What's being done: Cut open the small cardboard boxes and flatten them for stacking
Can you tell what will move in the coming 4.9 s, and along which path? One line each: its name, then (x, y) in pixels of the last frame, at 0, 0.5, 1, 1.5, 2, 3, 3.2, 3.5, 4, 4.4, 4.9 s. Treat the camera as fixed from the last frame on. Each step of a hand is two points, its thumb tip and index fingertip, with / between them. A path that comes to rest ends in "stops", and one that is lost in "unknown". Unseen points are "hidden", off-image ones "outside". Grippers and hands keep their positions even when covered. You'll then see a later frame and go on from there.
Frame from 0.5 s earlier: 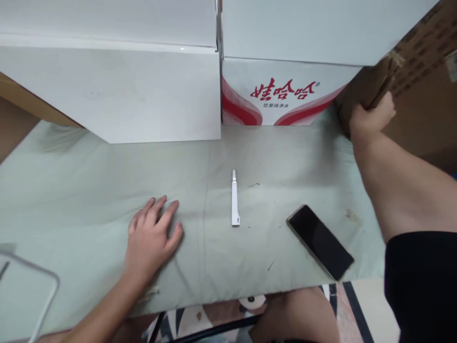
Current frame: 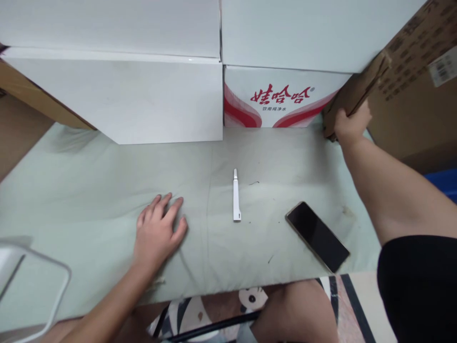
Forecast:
small taped cardboard box: (361, 95) (374, 114) stops
left hand: (180, 215)/(180, 201) (184, 217)/(184, 199) (190, 219)/(190, 199) (190, 220)/(190, 199) (190, 220)/(190, 198) (189, 221)/(190, 201) (189, 221)/(190, 201) (188, 220)/(188, 202) (163, 202)/(173, 192) (75, 142)/(71, 126) (41, 127)/(2, 101)
right hand: (340, 113)/(348, 101) (304, 174)/(307, 159) (252, 221)/(254, 200) (253, 222)/(254, 201) (253, 223)/(254, 202) (254, 224)/(254, 203) (263, 216)/(254, 204) (209, 229)/(205, 216) (200, 233)/(197, 219) stops

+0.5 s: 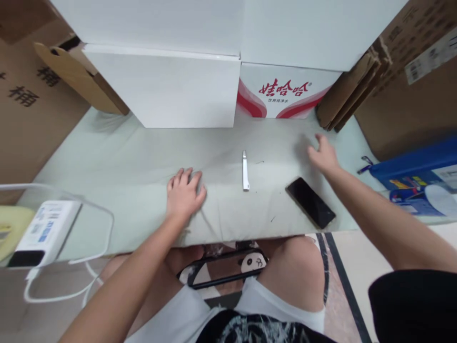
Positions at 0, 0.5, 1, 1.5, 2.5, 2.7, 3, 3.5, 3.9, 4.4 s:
left hand: (200, 185)/(199, 173) (206, 187)/(204, 173) (205, 187)/(204, 173) (205, 188)/(204, 172) (204, 188)/(205, 174) (204, 189)/(204, 175) (203, 189)/(202, 175) (183, 173)/(189, 167) (115, 120)/(110, 107) (90, 105)/(62, 83)
right hand: (298, 155)/(302, 142) (255, 191)/(257, 176) (256, 192)/(257, 177) (256, 192)/(257, 177) (257, 193)/(257, 179) (265, 185)/(257, 179) (222, 191)/(218, 184) (214, 198)/(210, 189) stops

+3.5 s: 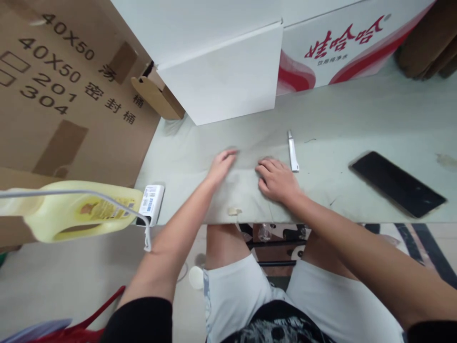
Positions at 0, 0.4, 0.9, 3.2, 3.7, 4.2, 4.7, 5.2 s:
small cardboard box with tabbed flaps: (161, 93) (159, 96) (157, 96) (156, 129) (150, 148) (161, 141) (223, 115) (222, 110)
small cardboard box with tabbed flaps: hidden hidden hidden hidden (160, 97) (151, 98) (168, 139) (154, 135)
left hand: (230, 158)/(234, 153) (177, 119)/(173, 110) (162, 111)/(146, 99) unknown

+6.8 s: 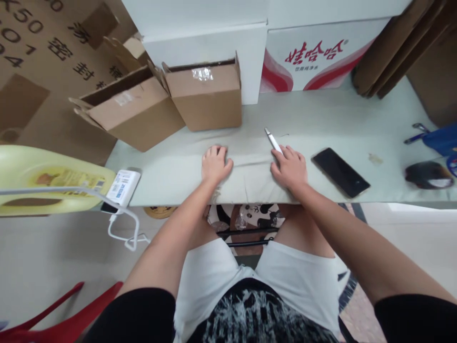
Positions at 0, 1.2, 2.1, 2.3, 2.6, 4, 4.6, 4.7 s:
white utility knife: (273, 141) (277, 145) (306, 117) (305, 93) (316, 106) (338, 102) (298, 120) (300, 118)
small cardboard box with tabbed flaps: (206, 95) (238, 124) (243, 131) (265, 138) (285, 140) (279, 144) (271, 149) (270, 150)
left hand: (228, 160)/(227, 152) (243, 110)/(237, 117) (251, 115)/(238, 127) (275, 124)/(254, 139) (299, 130)/(270, 150) (256, 116)/(246, 106) (258, 120)/(254, 114) (260, 124)/(254, 117)
right hand: (273, 163)/(271, 152) (274, 162)/(271, 152) (303, 128)/(303, 121) (313, 106)/(308, 104) (299, 134)/(311, 118) (304, 162)/(322, 131) (289, 161)/(291, 143) (292, 158)/(292, 140)

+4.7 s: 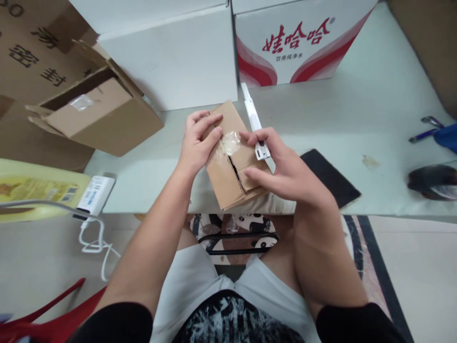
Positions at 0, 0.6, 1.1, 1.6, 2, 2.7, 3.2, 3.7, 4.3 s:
white utility knife: (254, 122) (257, 143) (288, 108) (256, 136) (331, 113) (283, 156) (259, 170) (269, 171) (261, 172)
small cardboard box with tabbed flaps: (233, 157) (219, 161) (238, 132) (231, 162) (246, 161) (253, 162) (249, 163) stops
left hand: (218, 128)/(218, 118) (178, 167)/(181, 160) (217, 159)/(221, 161) (212, 107)/(210, 98) (241, 104)/(235, 123) (242, 104)/(240, 120) stops
right hand: (245, 170)/(248, 149) (241, 162)/(246, 151) (269, 140)/(268, 125) (247, 159)/(251, 153) (345, 115)/(321, 111) (276, 152)/(272, 156) (239, 166)/(242, 166) (242, 166)/(250, 173) (243, 166)/(242, 169)

